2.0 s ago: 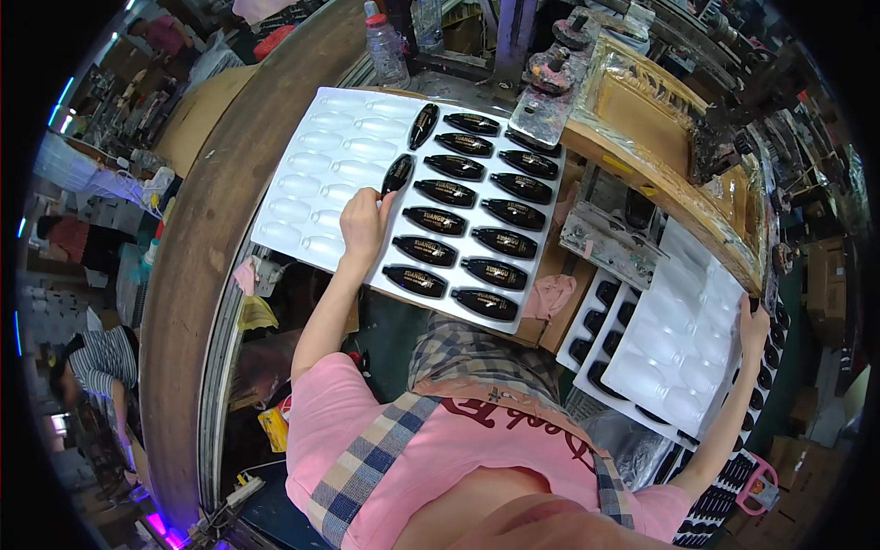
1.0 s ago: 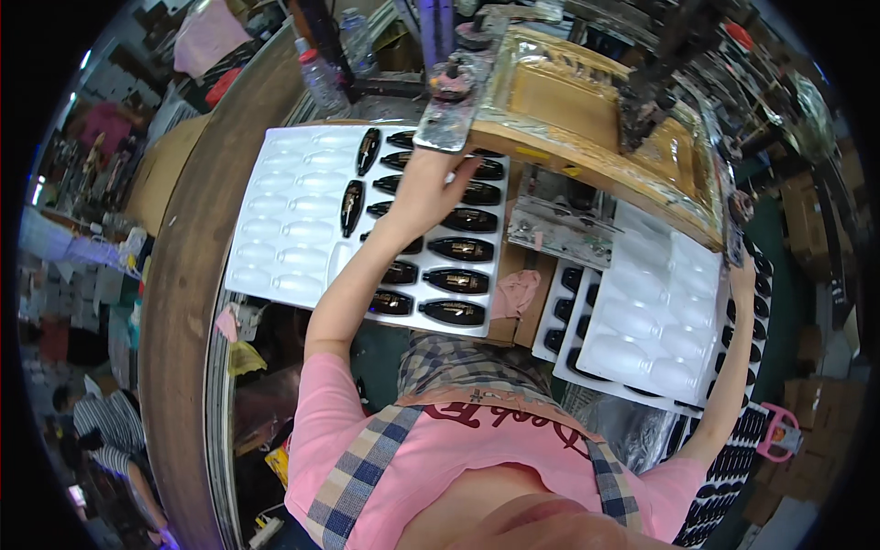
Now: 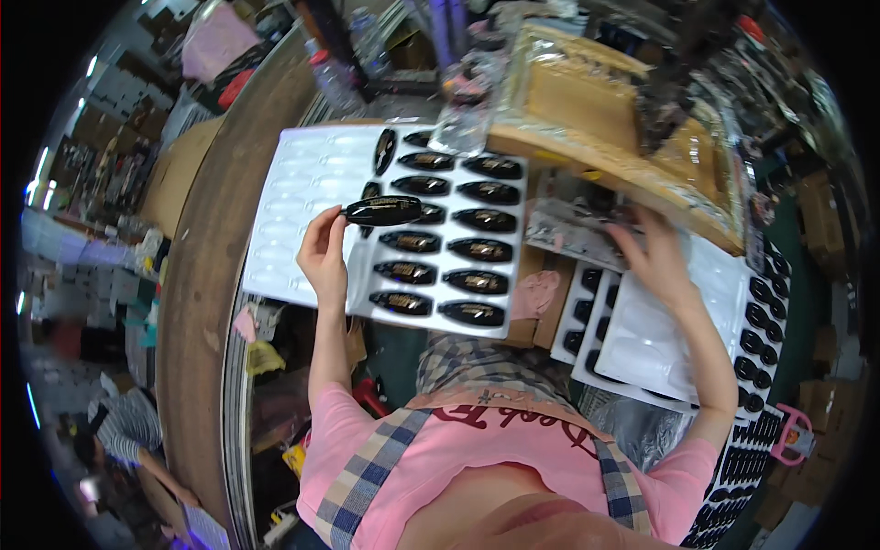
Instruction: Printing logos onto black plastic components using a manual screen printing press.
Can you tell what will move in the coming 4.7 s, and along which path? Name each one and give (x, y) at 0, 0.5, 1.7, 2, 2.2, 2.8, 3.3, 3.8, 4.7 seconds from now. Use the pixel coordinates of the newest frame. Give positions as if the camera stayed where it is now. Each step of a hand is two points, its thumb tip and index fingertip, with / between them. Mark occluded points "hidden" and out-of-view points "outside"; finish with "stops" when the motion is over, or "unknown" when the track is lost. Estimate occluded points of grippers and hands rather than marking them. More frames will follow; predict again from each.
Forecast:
black oval plastic shell: (382, 210) (356, 268) stops
black oval plastic shell: (612, 214) hidden (597, 200) (597, 200) (538, 176) (345, 130) (338, 138) stops
black oval plastic shell: hidden hidden (734, 400) (749, 380) (712, 269) (607, 202) hidden hidden (340, 152)
black oval plastic shell: hidden hidden hidden hidden hidden hidden (749, 371) (747, 322) hidden
left hand: (339, 221)/(336, 208) (346, 302)/(339, 298) (566, 139)/(566, 128) (557, 110)/(559, 101) (515, 99)/(519, 92) (325, 130)/(325, 124) (321, 135)/(322, 132) (527, 130)/(533, 111) (320, 135)/(324, 144)
right hand: (621, 229)/(628, 203) (703, 280)/(715, 249) (731, 398)/(743, 390) (743, 375)/(757, 362) (701, 284)/(720, 256) (635, 239)/(650, 206) (741, 364)/(763, 367) (741, 324)/(756, 300) (728, 281)/(742, 262)

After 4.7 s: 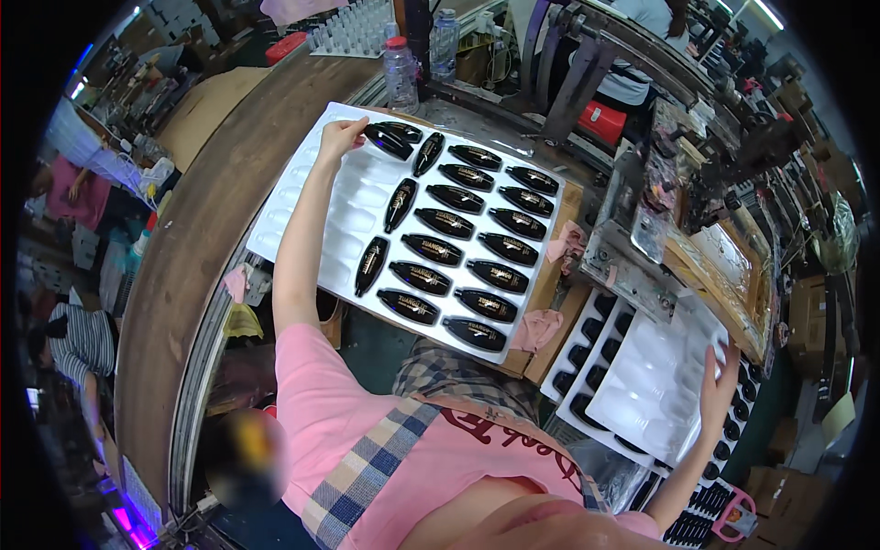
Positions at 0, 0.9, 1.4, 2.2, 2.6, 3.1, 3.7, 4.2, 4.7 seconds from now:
black oval plastic shell: hidden (624, 255) (522, 168) (379, 168) stops
black oval plastic shell: hidden (704, 333) (629, 258) (624, 256) (621, 255) (470, 163) (360, 188) stops
black oval plastic shell: hidden hidden hidden (732, 393) (705, 332) (641, 275) (633, 265) (626, 256) hidden
black oval plastic shell: hidden hidden hidden hidden hidden hidden (744, 349) (714, 351) (623, 258)
left hand: (369, 119)/(368, 129) (575, 176)/(584, 166) (506, 125)/(507, 127) (362, 142)/(357, 138) (583, 190)/(587, 170) (457, 123)/(461, 125) (338, 171)/(334, 182) (555, 193)/(560, 181) (565, 138)/(571, 139)
right hand: (712, 352)/(727, 338) (701, 347)/(715, 329) (616, 274)/(635, 249) (732, 385)/(744, 389) (696, 336)/(713, 314) (632, 283)/(651, 262) (735, 354)/(750, 362) (714, 348)/(724, 337) (621, 264)/(645, 241)

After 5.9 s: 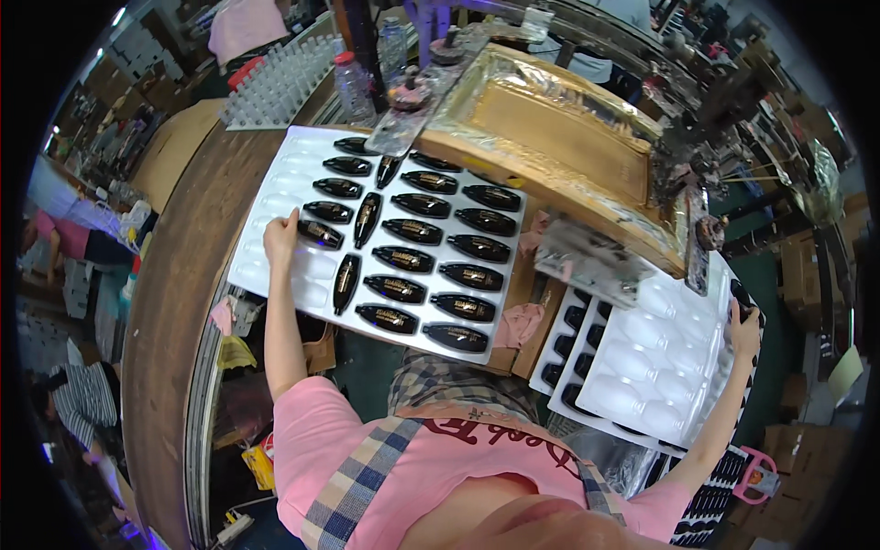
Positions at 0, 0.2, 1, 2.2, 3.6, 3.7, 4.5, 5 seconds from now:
black oval plastic shell: (591, 244) (590, 245) hidden (303, 259) (310, 265) stops
black oval plastic shell: (740, 294) (741, 295) (665, 275) hidden (593, 238) (593, 238) (485, 195) (287, 288)
black oval plastic shell: hidden hidden (722, 442) (722, 442) (722, 442) (722, 444) (606, 246) hidden
left hand: (297, 212)/(289, 229) (300, 204)/(288, 211) (575, 142)/(579, 134) (274, 242)/(280, 253) (531, 191)/(531, 173) (563, 190)/(565, 172) (456, 150)/(463, 150) (263, 260)/(265, 276)
right hand: (736, 303)/(749, 310) (741, 314)/(749, 307) (651, 281)/(665, 254) (695, 324)/(713, 299) (721, 436)/(729, 434) (722, 438)/(727, 434) (595, 248)/(611, 224) (719, 340)/(744, 323)

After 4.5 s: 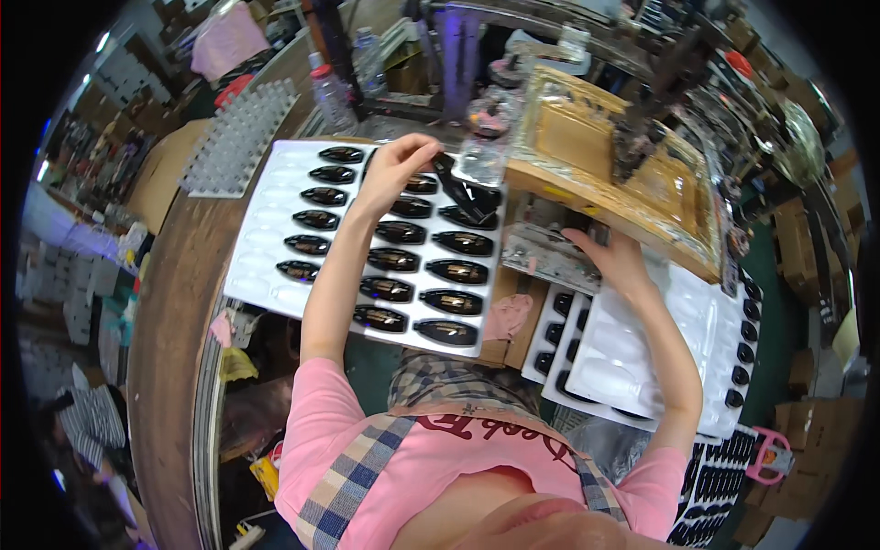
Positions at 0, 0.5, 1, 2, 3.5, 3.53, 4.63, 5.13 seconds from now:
black oval plastic shell: (461, 190) (279, 296) (292, 299) stops
black oval plastic shell: (584, 230) hidden hidden (297, 158) stops
black oval plastic shell: (734, 397) (734, 399) (734, 400) (681, 283) hidden hidden hidden (285, 167)
black oval plastic shell: hidden hidden hidden hidden (725, 280) (727, 281) (585, 226) hidden
left hand: (430, 149)/(437, 149) (256, 270)/(259, 286) (272, 276)/(267, 294) (545, 140)/(547, 129) (303, 143)/(301, 137) (314, 141)/(312, 135) (470, 123)/(476, 110) (261, 161)/(261, 155)
right hand: (575, 233)/(591, 209) (714, 318)/(739, 299) (728, 405)/(741, 402) (668, 296)/(683, 272) (720, 282)/(733, 276) (723, 276)/(737, 272) (573, 237)/(589, 213) (656, 272)/(668, 253)

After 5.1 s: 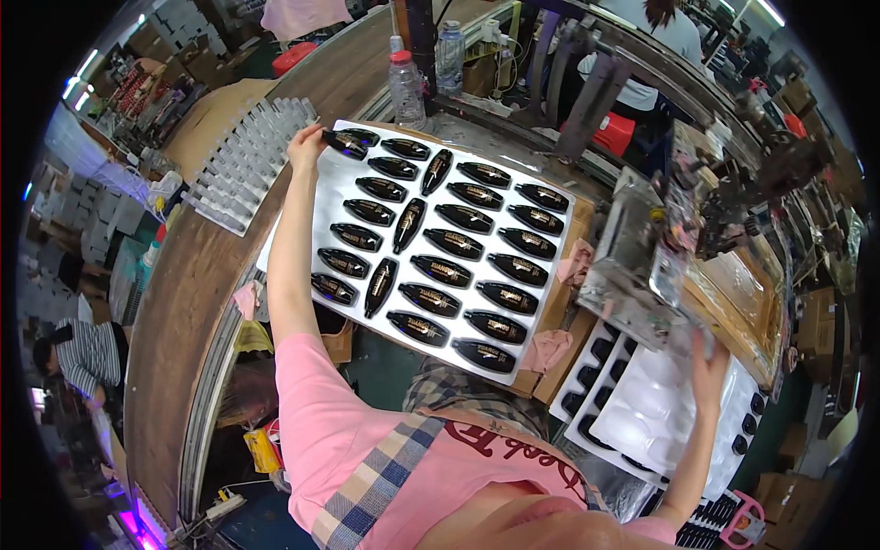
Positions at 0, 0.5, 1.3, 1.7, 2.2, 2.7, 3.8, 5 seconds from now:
black oval plastic shell: hidden hidden hidden (508, 187) (329, 174) stops
black oval plastic shell: (740, 444) (749, 423) (710, 344) (650, 296) hidden hidden (318, 185) (318, 199)
black oval plastic shell: (749, 423) (749, 423) (749, 423) (749, 423) (749, 423) (751, 435) hidden (635, 279)
left hand: (318, 130)/(318, 125) (316, 150)/(315, 144) (637, 203)/(644, 182) (491, 142)/(493, 132) (305, 160)/(302, 161) (443, 161)/(448, 146) (296, 164)/(298, 178) (628, 196)/(634, 180)
right hand: (695, 336)/(709, 319) (744, 414)/(758, 417) (700, 347)/(715, 331) (627, 300)/(646, 276) (745, 416)/(756, 418) (746, 428)/(758, 425) (761, 383)/(776, 383) (707, 351)/(721, 337)

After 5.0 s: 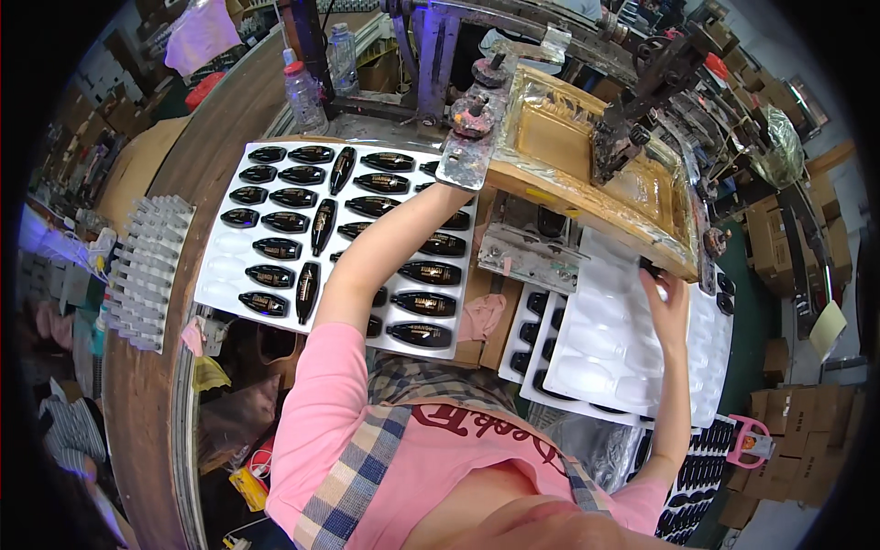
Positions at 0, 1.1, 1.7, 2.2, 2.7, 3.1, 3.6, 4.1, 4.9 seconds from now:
black oval plastic shell: (549, 223) (231, 234) (234, 236) (229, 245) (229, 245) (229, 245) (229, 245) (229, 245) hidden
black oval plastic shell: (650, 268) hidden (558, 223) (558, 223) (458, 202) (358, 189) (217, 270) (226, 267) (225, 267)
black oval plastic shell: (725, 302) (725, 302) (725, 302) (710, 305) (621, 252) (554, 220) hidden hidden (548, 226)
left hand: (522, 148)/(526, 132) (206, 226)/(206, 219) (215, 220)/(213, 239) (297, 157)/(294, 155) (530, 137)/(532, 122) (337, 150)/(340, 140) (191, 261)/(190, 256) (202, 258)/(201, 255) (512, 170)/(518, 154)
right hand: (645, 273)/(655, 258) (716, 295)/(729, 296) (724, 300)/(730, 296) (702, 299)/(716, 287) (610, 262)/(620, 251) (551, 243)/(565, 218) (710, 251)/(720, 241) (712, 268)/(721, 262) (713, 276)/(720, 265)

